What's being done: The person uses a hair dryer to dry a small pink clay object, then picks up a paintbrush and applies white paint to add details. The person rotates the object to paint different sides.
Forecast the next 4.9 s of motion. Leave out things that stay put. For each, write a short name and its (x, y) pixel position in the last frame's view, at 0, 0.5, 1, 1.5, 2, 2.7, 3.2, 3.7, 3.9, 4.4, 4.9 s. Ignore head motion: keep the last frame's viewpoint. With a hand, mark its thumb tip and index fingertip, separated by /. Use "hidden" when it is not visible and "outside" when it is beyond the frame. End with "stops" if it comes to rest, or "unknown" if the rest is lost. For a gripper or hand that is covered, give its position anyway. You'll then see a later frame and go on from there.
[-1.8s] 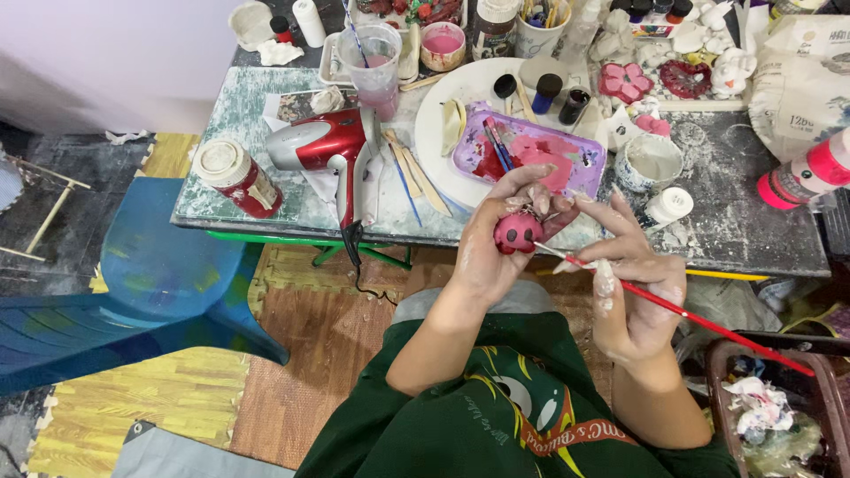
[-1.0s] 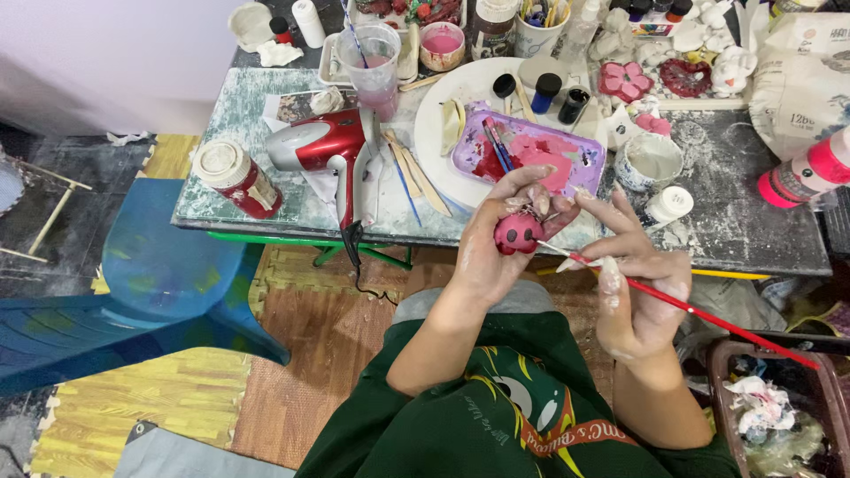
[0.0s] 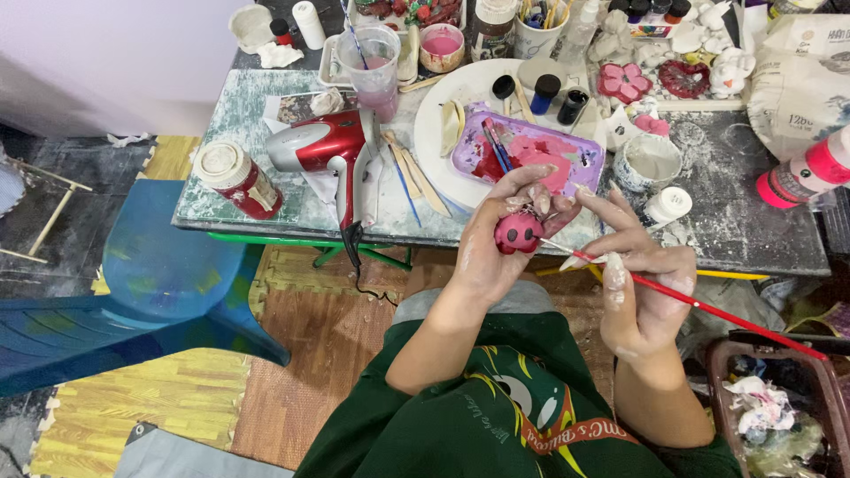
long red paintbrush: (681, 297) (679, 296) (680, 295) (675, 295) (680, 294) (679, 312) (653, 328) stops
right hand: (612, 260)/(620, 256) (610, 259)/(628, 255) (610, 260)/(628, 255) (608, 259)/(618, 253) (612, 259)/(621, 255) (618, 273)/(636, 267) (587, 273)/(589, 286) (593, 272)/(601, 274) (586, 271)/(589, 286) (589, 269)/(595, 283) (594, 269)/(604, 285)

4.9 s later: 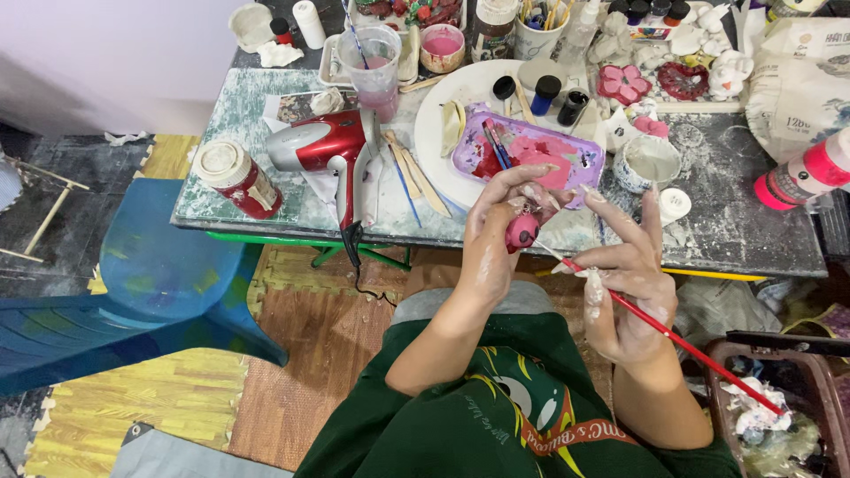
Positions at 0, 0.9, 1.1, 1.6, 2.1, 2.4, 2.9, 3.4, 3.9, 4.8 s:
long red paintbrush: (656, 325) (670, 325) (695, 324) (690, 313) (662, 325) (666, 322) (659, 325) (665, 327) (660, 328) (654, 326)
right hand: (594, 269)/(605, 285) (605, 271)/(621, 274) (626, 271)/(644, 276) (617, 264)/(614, 278) (590, 269)/(598, 294) (592, 269)/(600, 291) (591, 266)/(601, 294) (594, 268)/(602, 297) (592, 270)/(601, 300) (588, 267)/(599, 289)

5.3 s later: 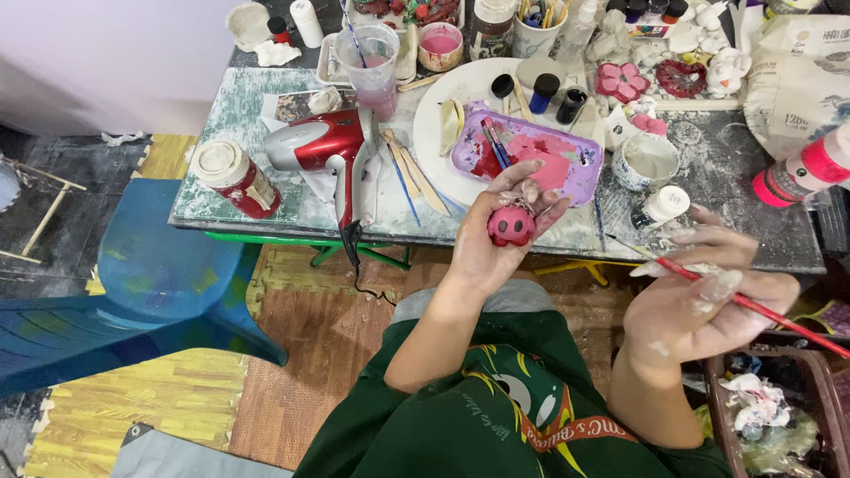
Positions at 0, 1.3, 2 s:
long red paintbrush: (734, 296) (635, 305) (653, 316)
right hand: (715, 282)/(730, 276) (585, 268)/(592, 269) (592, 270)/(602, 270)

